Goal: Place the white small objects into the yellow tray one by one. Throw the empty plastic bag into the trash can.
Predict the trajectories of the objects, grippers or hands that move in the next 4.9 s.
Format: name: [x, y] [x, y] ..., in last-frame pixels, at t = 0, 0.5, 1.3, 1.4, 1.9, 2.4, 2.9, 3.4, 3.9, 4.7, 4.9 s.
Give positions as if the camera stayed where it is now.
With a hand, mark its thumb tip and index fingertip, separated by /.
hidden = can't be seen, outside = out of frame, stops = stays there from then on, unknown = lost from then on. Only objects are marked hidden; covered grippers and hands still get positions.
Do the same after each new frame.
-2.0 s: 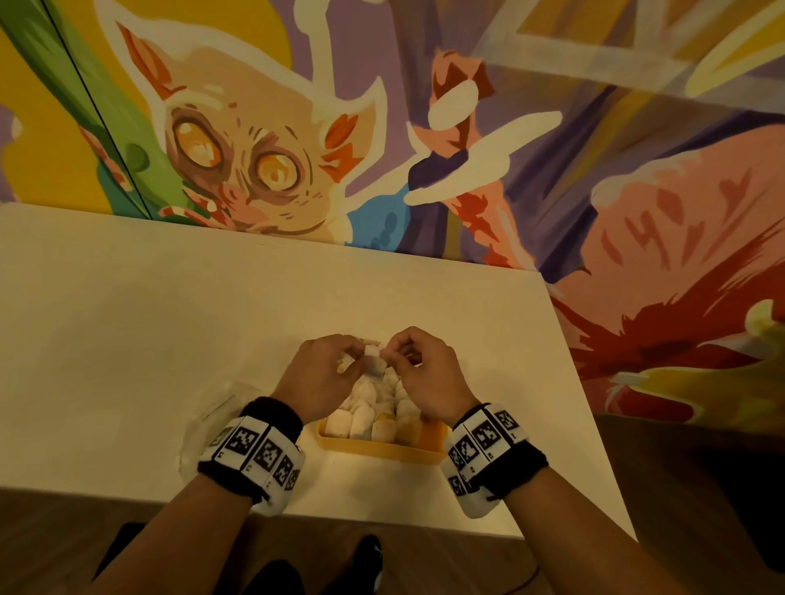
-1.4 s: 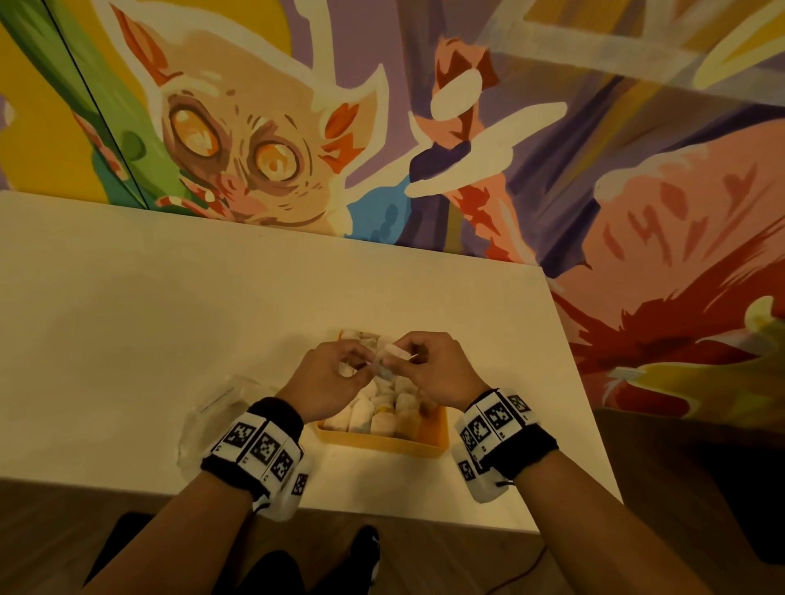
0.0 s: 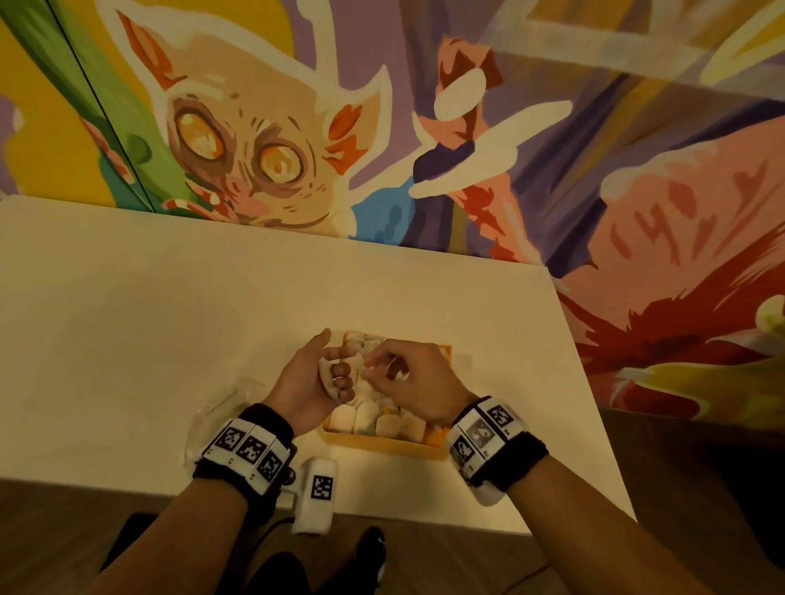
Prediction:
clear plastic bag: [223, 418] [223, 418] [223, 418] [223, 418] [223, 418] [223, 418] [223, 418] [223, 418] [203, 438] [103, 425] [132, 428]
small white tea bag: [335, 374] [348, 364] [367, 353] [374, 353] [375, 353] [431, 375] hidden hidden hidden hidden hidden
left hand: [331, 329]/[353, 353] [352, 347]/[360, 345] [367, 359]/[371, 362] [371, 360]/[373, 365] [370, 365]/[371, 368] [343, 406]/[348, 391] [344, 417]/[348, 401] [258, 401]/[265, 390] [196, 436]/[207, 428] [173, 406]/[166, 414] [175, 410]/[164, 407]
right hand: [360, 374]/[363, 369] [357, 367]/[359, 366] [373, 349]/[377, 343] [370, 353]/[372, 343] [369, 354]/[373, 349] [425, 384]/[427, 379] [436, 415]/[435, 406] [415, 387]/[411, 383] [291, 478]/[260, 445] [213, 421]/[188, 415] [218, 411]/[213, 398]

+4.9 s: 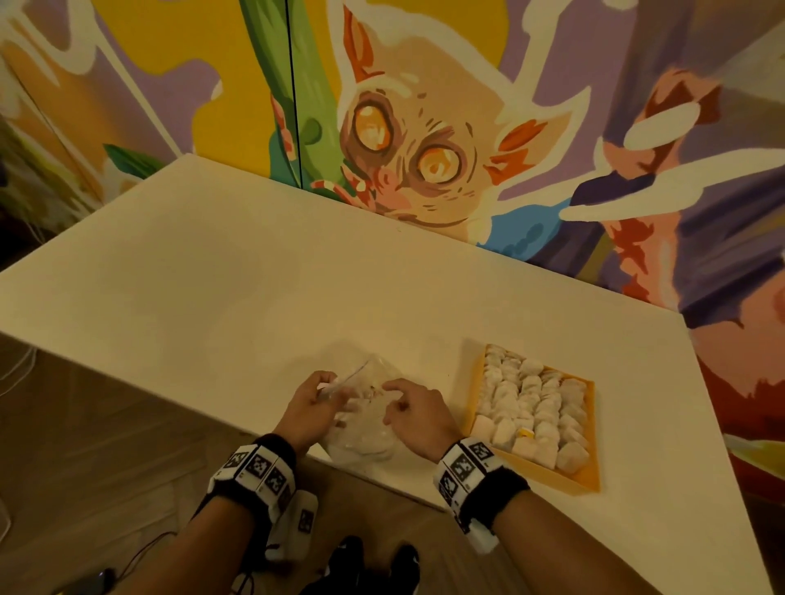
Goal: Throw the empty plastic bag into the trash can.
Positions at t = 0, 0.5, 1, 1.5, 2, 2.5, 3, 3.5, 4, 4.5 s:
clear plastic bag: [364, 411] [377, 430] [396, 429] [402, 427] [405, 422] [403, 416] [426, 428] [484, 437] stops
small white tea bag: hidden [391, 404] [414, 410] [406, 424] [407, 425] [409, 419] [420, 410] [423, 391] [429, 389] [467, 384]
left hand: [350, 390]/[341, 385] [373, 397]/[355, 384] [373, 404]/[375, 389] [366, 395]/[375, 372] [377, 378]/[381, 379] [368, 376]/[370, 373] [394, 381]/[390, 390] [428, 395]/[427, 391] [416, 369]/[421, 379] [470, 387]/[465, 397]
right hand: [389, 400]/[379, 385] [400, 401]/[400, 410] [416, 410]/[427, 415] [409, 426]/[418, 423] [411, 425]/[421, 424] [414, 419]/[423, 422] [423, 408]/[435, 414] [429, 388]/[430, 391] [444, 380]/[446, 380] [473, 381]/[475, 377]

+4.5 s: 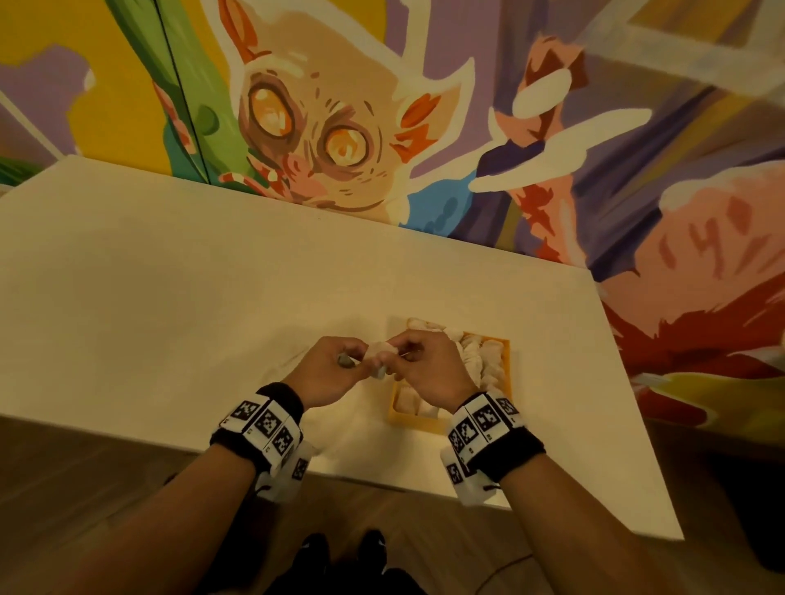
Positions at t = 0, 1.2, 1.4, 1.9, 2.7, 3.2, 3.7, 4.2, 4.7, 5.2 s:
clear plastic bag: [329, 421] [329, 421] [329, 421] [329, 421] [329, 421] [329, 421] [329, 421] [329, 421] [307, 394] [310, 409]
small white tea bag: [379, 357] [403, 374] [406, 372] [402, 369] [409, 367] [457, 362] [474, 415] hidden hidden hidden
left hand: [381, 359]/[379, 370] [415, 394]/[416, 354] [411, 384]/[417, 352] [389, 363]/[400, 349] [423, 373]/[427, 378] [418, 386]/[423, 383] [380, 383]/[389, 384] [285, 404]/[263, 374] [276, 413]/[296, 423] [326, 417]/[323, 400]
right hand: [384, 353]/[386, 349] [449, 381]/[449, 374] [412, 383]/[417, 363] [411, 371]/[414, 367] [426, 357]/[422, 360] [454, 365]/[459, 362] [474, 418]/[470, 405] [361, 441]/[350, 393] [305, 431]/[322, 360] [313, 451]/[303, 456]

